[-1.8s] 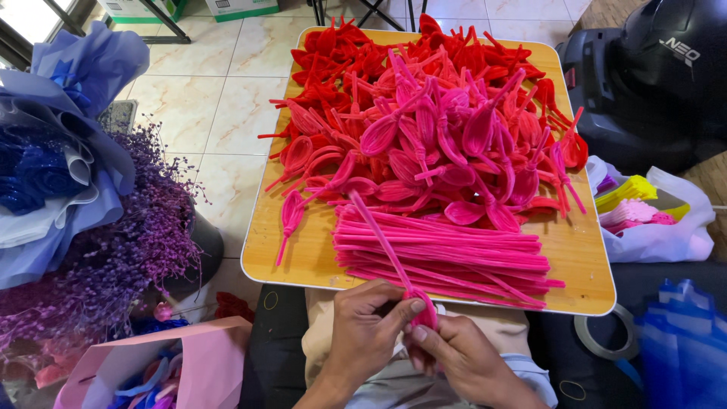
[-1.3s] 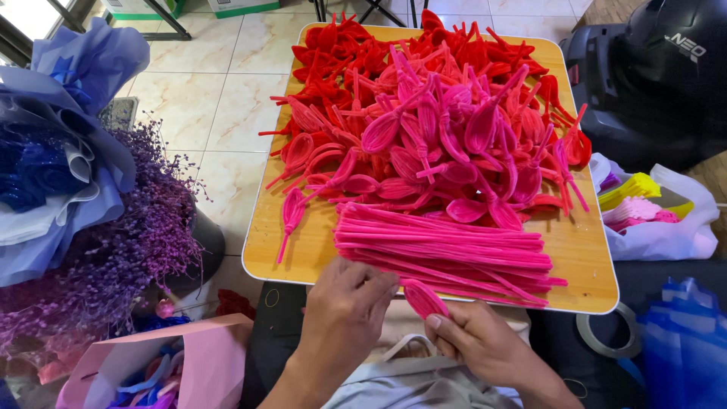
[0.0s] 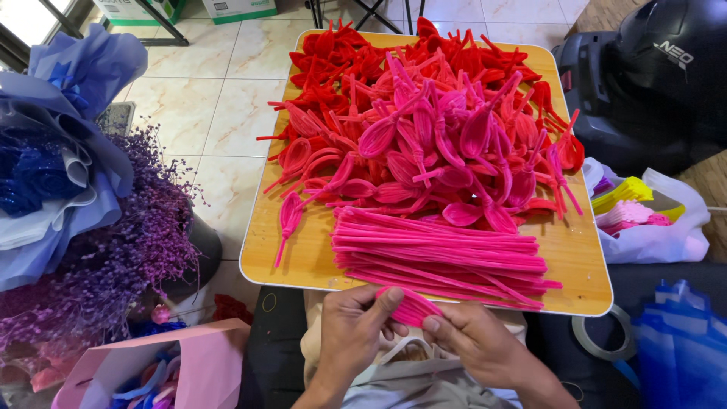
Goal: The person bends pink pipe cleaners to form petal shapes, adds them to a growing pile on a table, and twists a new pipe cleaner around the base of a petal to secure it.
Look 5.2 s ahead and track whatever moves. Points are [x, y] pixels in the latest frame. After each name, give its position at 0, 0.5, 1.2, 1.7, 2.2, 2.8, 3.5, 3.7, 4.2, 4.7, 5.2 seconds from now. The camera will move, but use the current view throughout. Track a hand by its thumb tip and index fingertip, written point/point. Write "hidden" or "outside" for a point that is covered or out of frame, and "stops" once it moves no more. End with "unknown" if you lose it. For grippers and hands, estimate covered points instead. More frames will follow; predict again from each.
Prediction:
pink pipe cleaner petal: [409, 308] [412, 314] [421, 332] [417, 328] [412, 319] [420, 325] [425, 328] [415, 311] [438, 344] [412, 305] [428, 346]
left hand: [403, 288]/[403, 314] [393, 298]/[395, 325] [415, 335]/[407, 349] [413, 327]/[397, 344] [421, 321]/[406, 341] [424, 325]/[409, 349] [425, 332]/[424, 344] [412, 314]/[404, 327] [431, 354]/[422, 358] [404, 310]/[410, 296] [428, 354]/[433, 347]
right hand: [425, 320]/[442, 344] [431, 321]/[439, 349] [430, 331]/[419, 320] [425, 347]/[416, 330] [427, 333]/[414, 319] [425, 330]/[426, 328] [438, 312]/[443, 320] [417, 347]/[420, 351] [428, 313]/[432, 314] [422, 330]/[419, 327] [429, 332]/[434, 339]

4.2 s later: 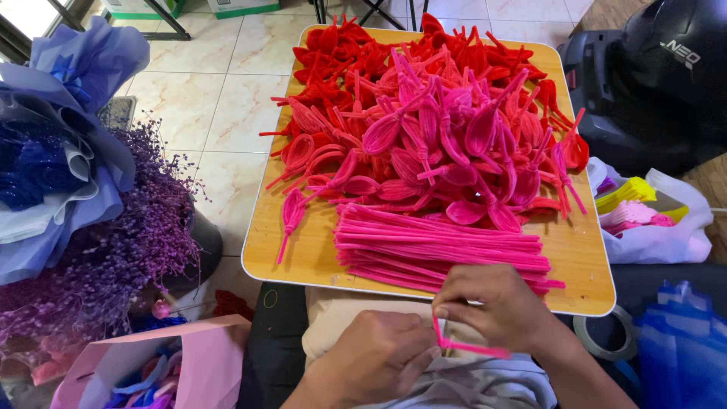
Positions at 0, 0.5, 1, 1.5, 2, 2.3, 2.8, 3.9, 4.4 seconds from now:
pink pipe cleaner petal: [441, 341] [415, 301] [431, 342] [424, 306] [402, 312] [410, 328] [400, 320] [397, 293] [413, 324]
left hand: [434, 351]/[425, 354] [407, 306]/[413, 292] [432, 350]/[436, 344] [417, 308]/[425, 299] [418, 311]/[424, 310] [428, 331]/[435, 333] [421, 326]/[419, 337] [406, 294]/[396, 281] [421, 296]/[423, 293]
right hand: [431, 310]/[435, 311] [425, 326]/[421, 323] [433, 329]/[438, 336] [428, 313]/[425, 319] [424, 314]/[427, 312] [425, 300]/[430, 311] [436, 333]/[421, 320] [417, 324]/[410, 301] [408, 315]/[404, 328]

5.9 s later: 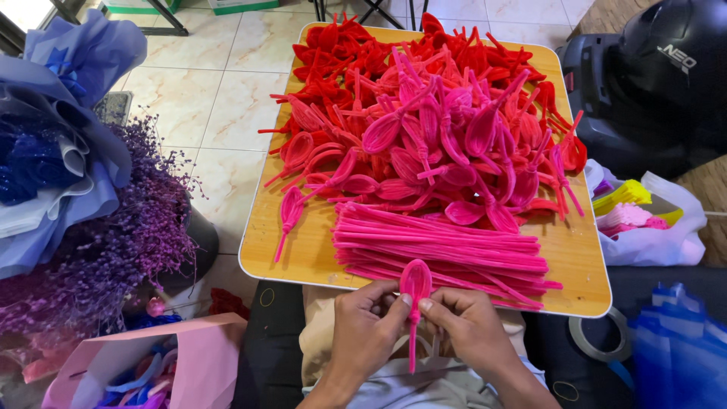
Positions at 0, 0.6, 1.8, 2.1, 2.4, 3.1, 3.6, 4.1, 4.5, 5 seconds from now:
pink pipe cleaner petal: [415, 293] [421, 299] [418, 307] [418, 332] [420, 351] [430, 310] [425, 311] [331, 214] [310, 213] [312, 220]
left hand: [410, 296]/[414, 294] [418, 306]/[422, 299] [421, 314]/[414, 329] [428, 310]/[420, 334] [436, 323]/[409, 350] [424, 322]/[414, 350] [425, 323]/[417, 352] [330, 225]/[315, 251] [329, 234]/[317, 214] [398, 283]/[402, 278]
right hand: [419, 302]/[433, 328] [418, 300]/[416, 288] [425, 292]/[419, 282] [434, 305]/[410, 295] [438, 322]/[424, 313] [410, 317]/[407, 293] [435, 289]/[415, 299] [478, 271]/[476, 273] [451, 250]/[449, 236] [446, 249]/[445, 246]

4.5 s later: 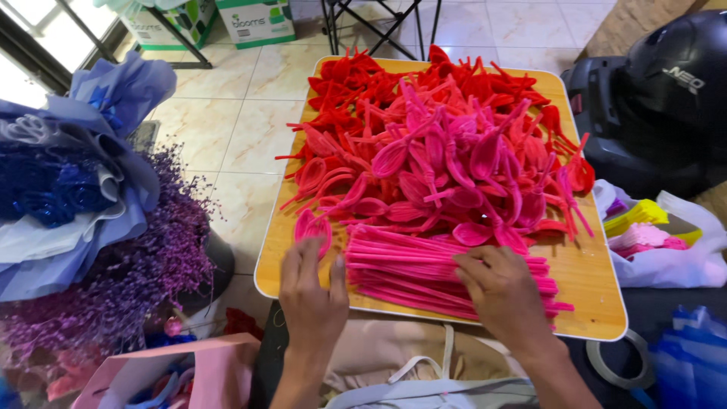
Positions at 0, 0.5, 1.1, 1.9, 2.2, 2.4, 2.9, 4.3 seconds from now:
pink pipe cleaner: hidden hidden [408, 312] [442, 356] [438, 353] [434, 343] [421, 329] [416, 308]
pink pipe cleaner: hidden hidden [417, 331] [379, 347] [390, 339] [392, 340] [374, 329] [394, 346]
left hand: [337, 256]/[326, 238] [404, 304]/[408, 299] [404, 309]/[401, 321] [361, 294]/[380, 307] [423, 317]/[430, 323] [434, 325]/[440, 314] [408, 308]/[419, 305] [425, 309]/[423, 298]
right hand: [456, 271]/[453, 257] [451, 270]/[449, 267] [453, 331]/[453, 337] [509, 340]/[498, 324] [445, 340]/[449, 316] [443, 339]/[441, 326] [455, 330]/[416, 338] [444, 349]/[433, 350]

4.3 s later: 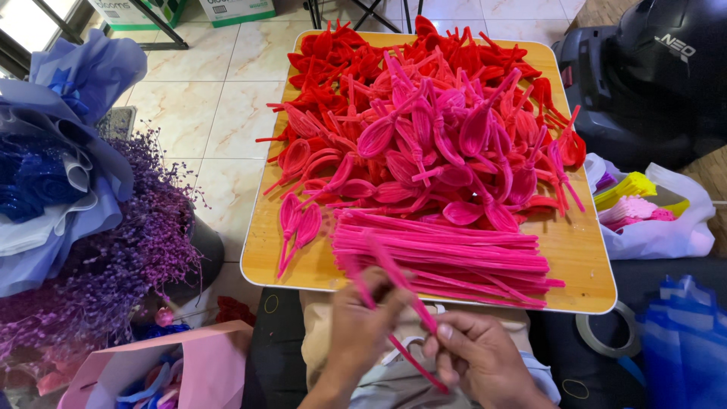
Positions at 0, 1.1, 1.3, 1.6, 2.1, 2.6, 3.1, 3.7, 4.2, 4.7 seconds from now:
pink pipe cleaner: [408, 290] [416, 306] [439, 338] [434, 325] [416, 304] [420, 307] [417, 308] [414, 303] [411, 308] [394, 304]
pink pipe cleaner: [385, 329] [381, 295] [427, 318] [404, 306] [363, 290] [354, 304] [363, 277] [361, 277] [359, 276] [310, 269]
left hand: [417, 291]/[415, 280] [428, 303]/[411, 324] [446, 350]/[449, 350] [441, 341]/[430, 354] [419, 304]/[418, 312] [415, 291]/[415, 293] [417, 298]/[431, 288] [422, 292]/[418, 312] [404, 276]/[420, 284] [364, 269]/[380, 274]
right hand: [437, 330]/[426, 331] [442, 324]/[430, 312] [430, 324]/[418, 319] [439, 304]/[441, 309] [442, 303]/[437, 294] [422, 306]/[411, 304] [423, 317]/[420, 338] [418, 320]/[420, 340] [417, 327]/[426, 358] [421, 315]/[403, 298]

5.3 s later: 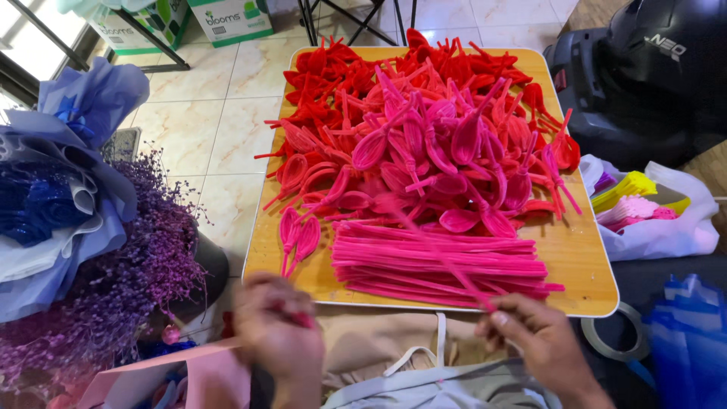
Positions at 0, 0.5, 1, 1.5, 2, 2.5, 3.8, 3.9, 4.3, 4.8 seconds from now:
pink pipe cleaner: [298, 318] [325, 318] [389, 317] [395, 332] [370, 325] [372, 309] [408, 345] [406, 344] [390, 329] [376, 317]
pink pipe cleaner: [449, 265] [392, 335] [434, 349] [431, 340] [398, 307] [402, 299] [437, 345] [435, 343] [423, 324] [419, 328]
left hand: [276, 291]/[267, 284] [313, 266]/[328, 267] [421, 306]/[423, 308] [423, 307]/[426, 313] [382, 286]/[391, 286] [407, 296]/[409, 285] [445, 357]/[441, 365] [443, 356]/[442, 362] [431, 325]/[432, 335] [412, 299]/[415, 310]
right hand: [496, 318]/[483, 311] [487, 380]/[459, 390] [444, 327]/[447, 307] [447, 325]/[435, 312] [432, 341]/[412, 347] [431, 342]/[425, 342] [427, 330]/[423, 322] [429, 320]/[429, 323] [446, 311]/[443, 307] [421, 325]/[423, 328]

